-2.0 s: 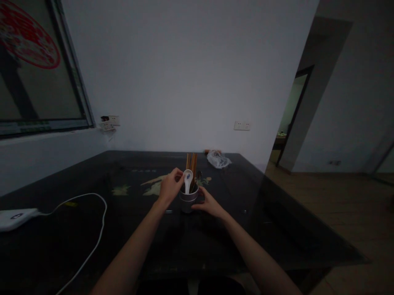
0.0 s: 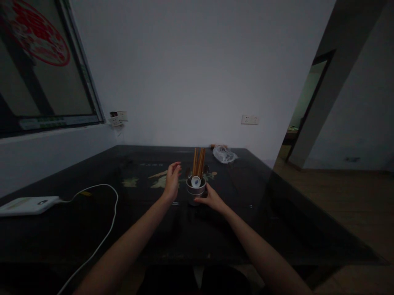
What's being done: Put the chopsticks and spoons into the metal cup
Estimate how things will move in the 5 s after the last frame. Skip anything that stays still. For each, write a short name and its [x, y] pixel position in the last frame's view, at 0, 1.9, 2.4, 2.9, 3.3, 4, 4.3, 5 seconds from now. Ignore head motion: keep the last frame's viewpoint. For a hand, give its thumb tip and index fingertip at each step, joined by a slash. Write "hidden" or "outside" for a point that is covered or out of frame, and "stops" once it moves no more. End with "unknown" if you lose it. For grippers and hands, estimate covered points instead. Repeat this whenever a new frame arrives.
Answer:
white ceramic spoon: [196, 183] [230, 179] [239, 178] stops
metal cup with chopsticks: [196, 191] [231, 185] [240, 185] stops
left hand: [178, 168]/[181, 165] [225, 193]/[224, 182] [230, 195]/[232, 184] [232, 200]/[233, 185] [232, 199]/[233, 185] [230, 196]/[229, 183] [220, 191]/[222, 187] [202, 206]/[199, 213]
right hand: [195, 201]/[198, 180] [226, 197]/[230, 181] [235, 195]/[239, 183] [236, 195]/[239, 183] [236, 195]/[239, 183] [249, 198]/[253, 188] [235, 196]/[234, 199] [205, 204]/[209, 209]

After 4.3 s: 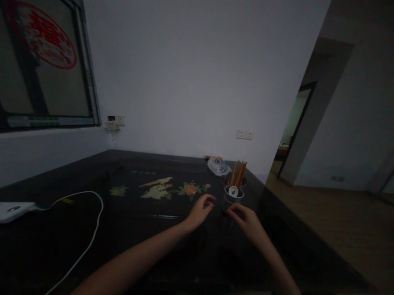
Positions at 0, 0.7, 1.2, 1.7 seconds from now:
left hand: [213, 205]/[215, 201] [193, 221]/[190, 229] stops
right hand: [228, 211]/[227, 214] [197, 218]/[201, 225] stops

